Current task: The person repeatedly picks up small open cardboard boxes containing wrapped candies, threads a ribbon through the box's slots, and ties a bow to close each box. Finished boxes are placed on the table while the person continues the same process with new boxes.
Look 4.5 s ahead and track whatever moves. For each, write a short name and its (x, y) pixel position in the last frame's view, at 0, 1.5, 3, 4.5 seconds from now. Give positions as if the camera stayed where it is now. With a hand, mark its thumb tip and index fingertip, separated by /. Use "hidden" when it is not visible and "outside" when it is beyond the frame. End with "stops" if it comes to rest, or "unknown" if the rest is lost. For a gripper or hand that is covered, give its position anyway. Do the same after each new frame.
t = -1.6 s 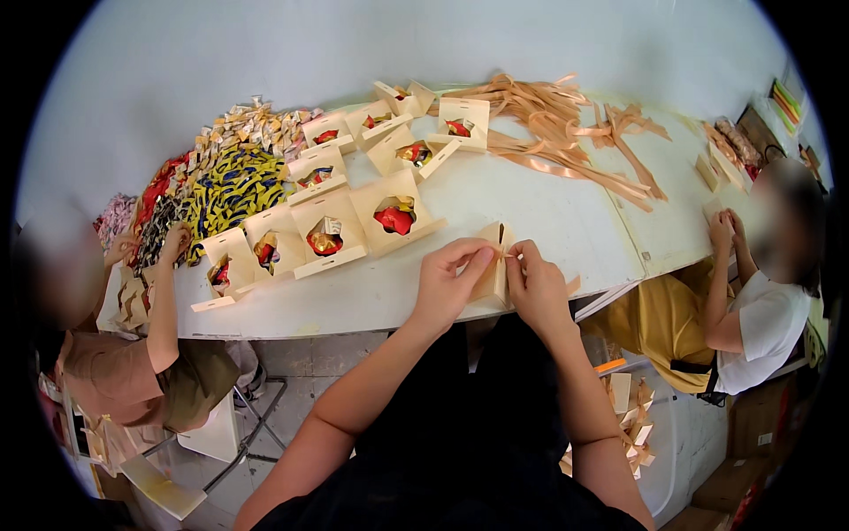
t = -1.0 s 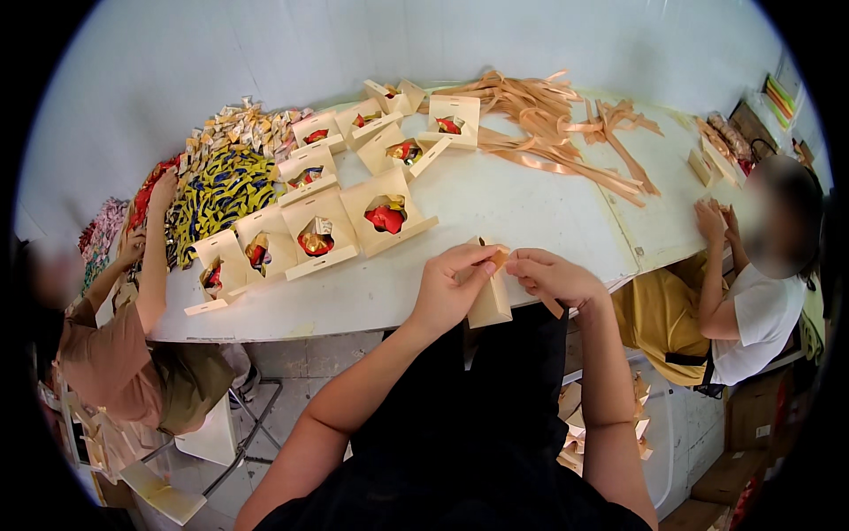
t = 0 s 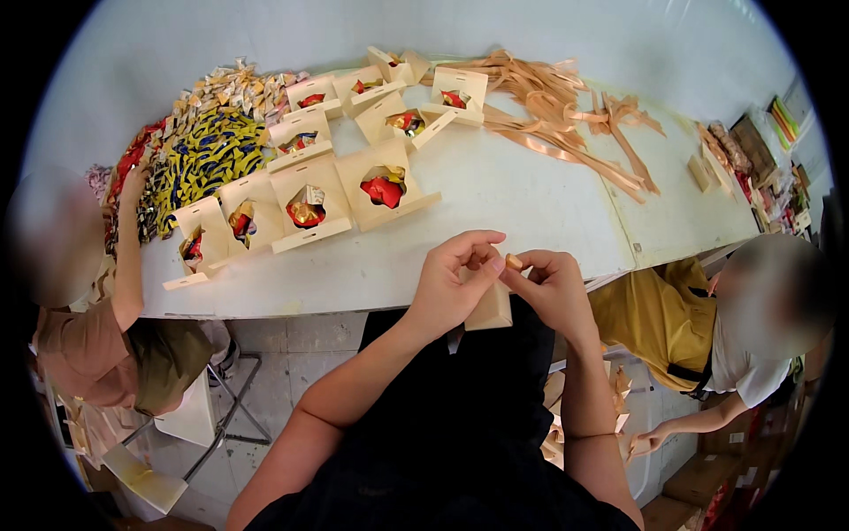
cream cardboard candy box: (490, 303) (554, 316) hidden hidden
peach satin ribbon: (512, 263) (572, 309) hidden hidden
cream cardboard candy box: (196, 244) (196, 244) (329, 250) (365, 189)
cream cardboard candy box: (247, 218) (247, 218) (417, 244) (434, 172)
cream cardboard candy box: (308, 206) (308, 206) (517, 226) (639, 160)
cream cardboard candy box: (383, 186) (383, 186) (582, 223) (676, 187)
left hand: (496, 261)/(504, 246) (488, 298)/(480, 297) (382, 304)/(379, 300) (350, 242)/(361, 216)
right hand: (504, 272)/(506, 275) (610, 298)/(610, 308) (562, 268)/(567, 256) (465, 219)/(443, 208)

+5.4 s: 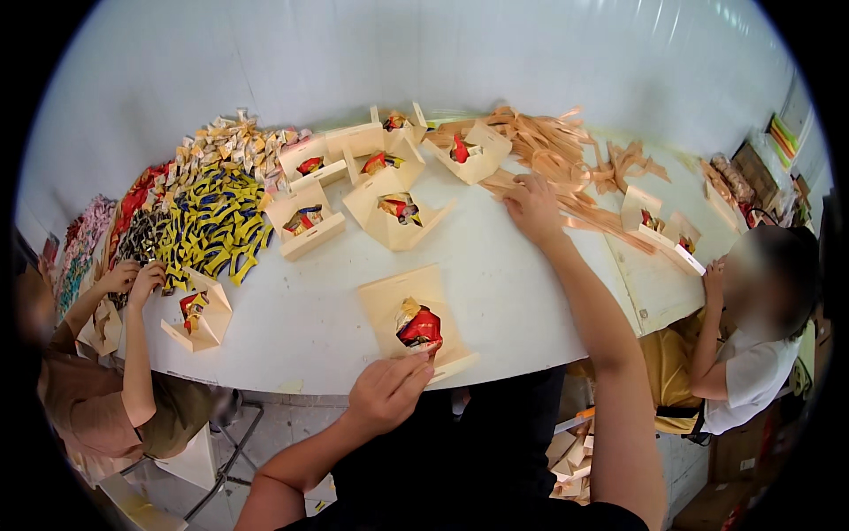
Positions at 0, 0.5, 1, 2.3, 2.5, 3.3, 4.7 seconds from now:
cream cardboard candy box: (415, 325) (417, 329) (417, 333) (480, 360) (480, 352) (468, 343) (456, 332)
peach satin ribbon: hidden (521, 193) (517, 124) (541, 309) (526, 317) (487, 294) (468, 264)
left hand: (419, 376)/(430, 368) (427, 382)/(438, 373) (427, 388)/(443, 381) (458, 408)/(473, 403) (461, 393)/(469, 388) (454, 344)/(456, 335) (451, 341)/(437, 317)
right hand: (512, 200)/(510, 192) (514, 195)/(512, 188) (527, 129)/(524, 130) (475, 310)/(477, 301) (477, 317)/(482, 306) (480, 326)/(476, 303) (488, 327)/(489, 334)

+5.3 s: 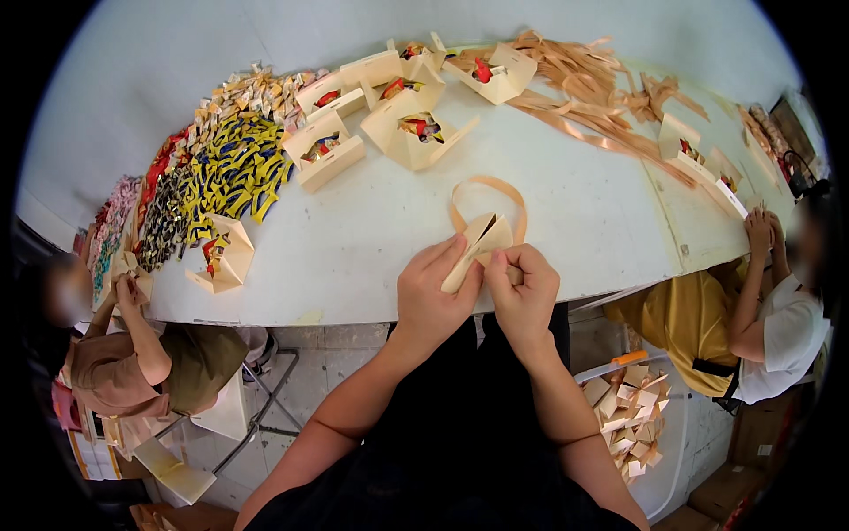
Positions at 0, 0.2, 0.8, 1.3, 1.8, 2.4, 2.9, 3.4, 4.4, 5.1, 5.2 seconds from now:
cream cardboard candy box: (479, 248) (478, 248) (477, 250) (478, 249) (471, 262) (472, 258) (472, 257) (467, 245) (474, 271) (494, 282) (495, 283)
peach satin ribbon: (491, 182) (490, 180) (491, 181) (488, 178) (485, 184) (456, 222) (427, 242) (440, 207) (454, 210) (472, 217) (467, 223)
left hand: (476, 264)/(463, 237) (475, 264)/(461, 237) (474, 266)/(461, 237) (474, 266)/(462, 237) (463, 262)/(467, 245) (413, 227)/(423, 232) (432, 266)/(427, 282) (439, 209)/(455, 221) (468, 212)/(486, 224) (492, 228)/(493, 236) (489, 231)/(493, 241)
right hand: (492, 254)/(497, 261) (490, 252)/(494, 259) (490, 251)/(490, 259) (490, 249)/(491, 261) (482, 246)/(483, 256) (461, 255)/(493, 260) (467, 256)/(495, 260) (460, 254)/(492, 252) (495, 184)/(499, 181) (490, 246)/(494, 233) (487, 243)/(494, 238)

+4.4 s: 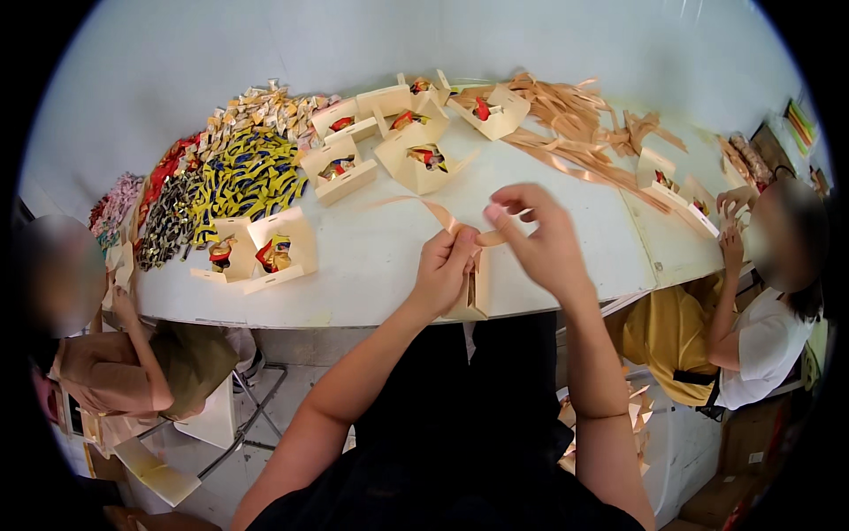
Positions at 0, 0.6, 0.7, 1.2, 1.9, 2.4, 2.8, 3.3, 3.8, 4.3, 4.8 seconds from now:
cream cardboard candy box: (471, 281) (489, 291) (490, 291) (471, 302) (471, 291) (468, 266) (468, 265) (468, 259) (466, 262) (473, 268) (479, 277)
peach satin ribbon: (458, 227) (472, 235) (467, 239) (464, 258) (464, 256) (475, 260) (470, 257) (472, 255) (468, 256) (487, 253) (478, 263)
left hand: (468, 231)/(482, 242) (489, 243)/(489, 251) (486, 246)/(488, 255) (448, 255)/(471, 249) (448, 249)/(467, 249) (406, 255)/(431, 260) (420, 293)/(414, 301) (451, 271)/(449, 269) (459, 250)/(466, 245) (473, 261)/(470, 249) (469, 252)/(466, 232)
right hand: (494, 204)/(497, 203) (486, 259)/(489, 250) (483, 257)/(489, 254) (466, 240)/(460, 261) (473, 257)/(464, 260) (548, 239)/(537, 248) (530, 269)/(550, 250) (481, 255)/(483, 250) (479, 258)/(484, 259) (496, 232)/(510, 261) (494, 270)/(497, 274)

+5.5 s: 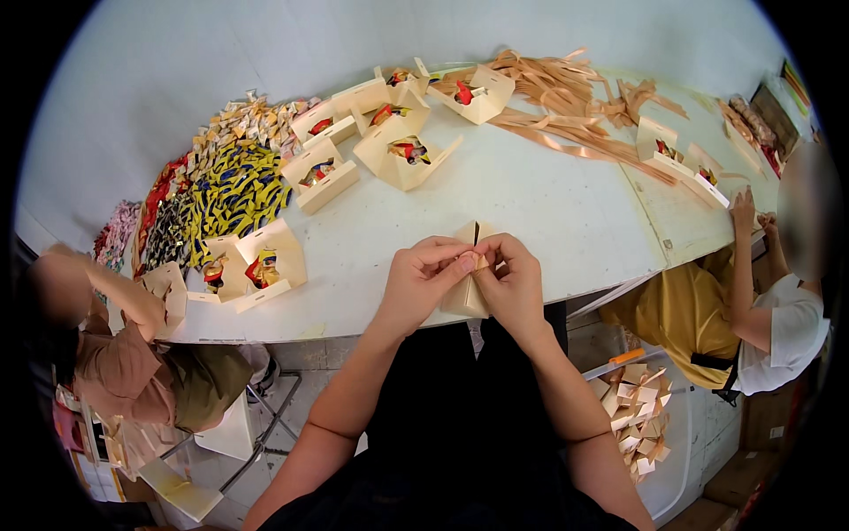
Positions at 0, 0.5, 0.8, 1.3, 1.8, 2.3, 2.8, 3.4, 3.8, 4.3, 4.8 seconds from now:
cream cardboard candy box: (468, 272) (476, 264) (613, 360) hidden hidden hidden hidden hidden hidden hidden hidden
cream cardboard candy box: (407, 153) (407, 153) (407, 153) (407, 153) (407, 153) (407, 153) (407, 153) (407, 153) (402, 152) (437, 198) (466, 215)
peach satin ribbon: (475, 262) (490, 257) (605, 375) hidden hidden hidden hidden hidden hidden hidden hidden
left hand: (468, 259)/(472, 252) (454, 252)/(460, 248) (435, 259)/(440, 255) (485, 260)/(486, 250) (448, 262)/(440, 267) (448, 255)/(439, 265) (456, 261)/(444, 266) (455, 230)/(451, 212) (429, 184)/(429, 172) (455, 245)/(461, 238) (449, 227)/(446, 225)
right hand: (470, 255)/(476, 253) (530, 254)/(524, 263) (656, 361)/(662, 370) (717, 395)/(733, 380) (653, 340)/(667, 337) (609, 378)/(631, 370) (613, 390)/(627, 391) (602, 430)/(611, 433) (628, 375)/(638, 373) (457, 139)/(457, 127) (456, 190)/(460, 189)

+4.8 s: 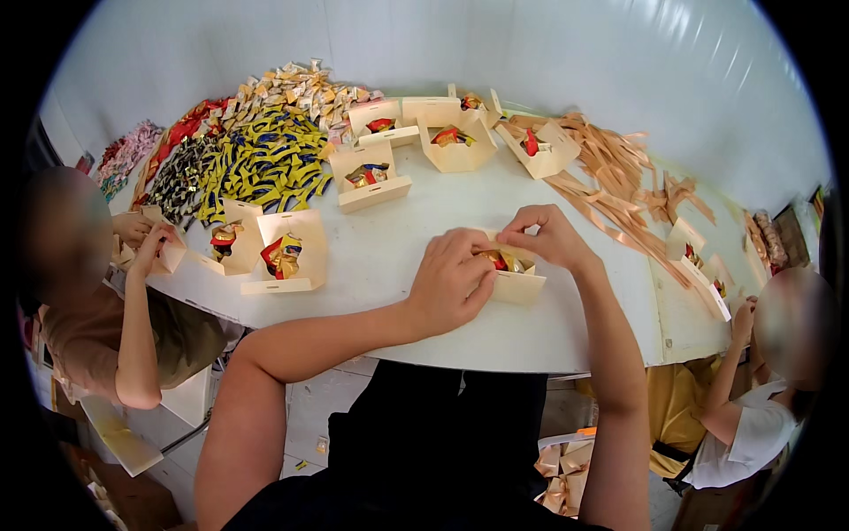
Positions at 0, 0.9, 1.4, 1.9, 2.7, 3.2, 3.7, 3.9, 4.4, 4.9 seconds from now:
cream cardboard candy box: (508, 269) (505, 285) (499, 271) (499, 274) (490, 259) (492, 260) (474, 233) stops
peach satin ribbon: hidden hidden (611, 210) (550, 217) (556, 217) (554, 214) (599, 207) (562, 207) (549, 199) (547, 205)
left hand: (488, 277)/(486, 273) (494, 296)/(497, 269) (492, 283)/(495, 258) (488, 291)/(492, 262) (484, 270)/(483, 246) (491, 271)/(490, 242) (470, 237)/(463, 218) (473, 239)/(460, 223) (474, 242)/(462, 233) (473, 244)/(463, 233)
right hand: (500, 240)/(503, 239) (531, 237)/(528, 232) (556, 194)/(559, 190) (551, 222)/(552, 207) (568, 199)/(565, 196) (564, 201)/(560, 200) (534, 214)/(530, 229) (495, 234)/(495, 252) (491, 233)/(490, 250) (483, 235)/(482, 247)

